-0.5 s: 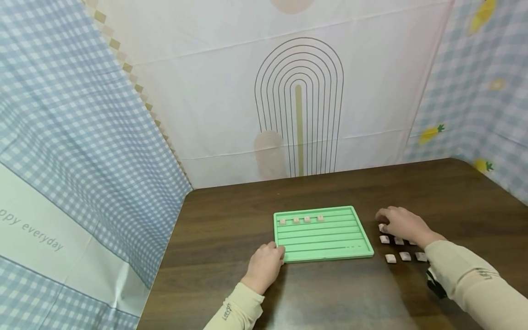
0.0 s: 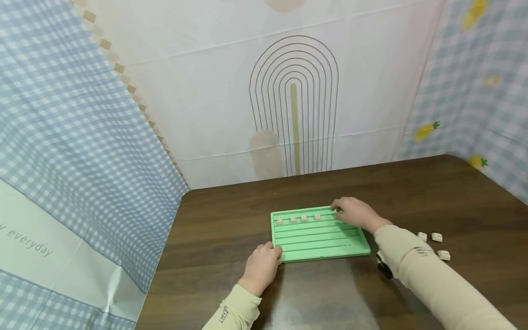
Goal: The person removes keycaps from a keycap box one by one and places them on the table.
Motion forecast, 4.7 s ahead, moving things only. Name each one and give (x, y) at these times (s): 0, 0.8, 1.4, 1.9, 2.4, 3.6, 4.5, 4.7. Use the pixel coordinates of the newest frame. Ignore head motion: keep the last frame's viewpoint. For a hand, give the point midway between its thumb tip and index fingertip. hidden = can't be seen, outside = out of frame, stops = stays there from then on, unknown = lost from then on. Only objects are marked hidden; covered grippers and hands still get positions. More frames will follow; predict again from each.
pale pink keycap: (317, 217) (317, 216) (382, 207) (392, 224) hidden (394, 224) stops
pale pink keycap: (304, 218) (304, 218) (304, 218) (304, 218) (304, 218) (303, 218) (405, 214) (406, 222)
right hand: (334, 213) (316, 216) (378, 207) (390, 223) (377, 214) (303, 218) (402, 214) (404, 221)

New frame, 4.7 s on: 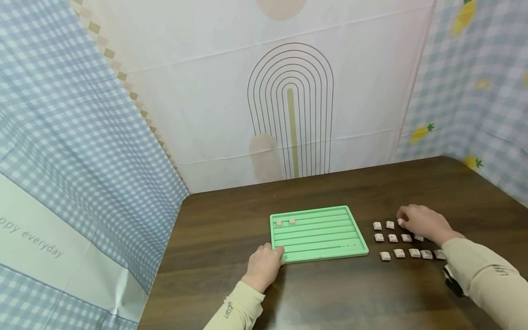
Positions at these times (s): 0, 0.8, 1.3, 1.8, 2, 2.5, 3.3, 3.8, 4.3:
pale pink keycap: (292, 222) (292, 222) (289, 221) (289, 220) (298, 215) (394, 200) (413, 222) stops
right hand: (400, 221) (358, 211) (290, 221) (290, 220) (300, 216) (389, 201) (411, 218) (322, 208) (277, 223)

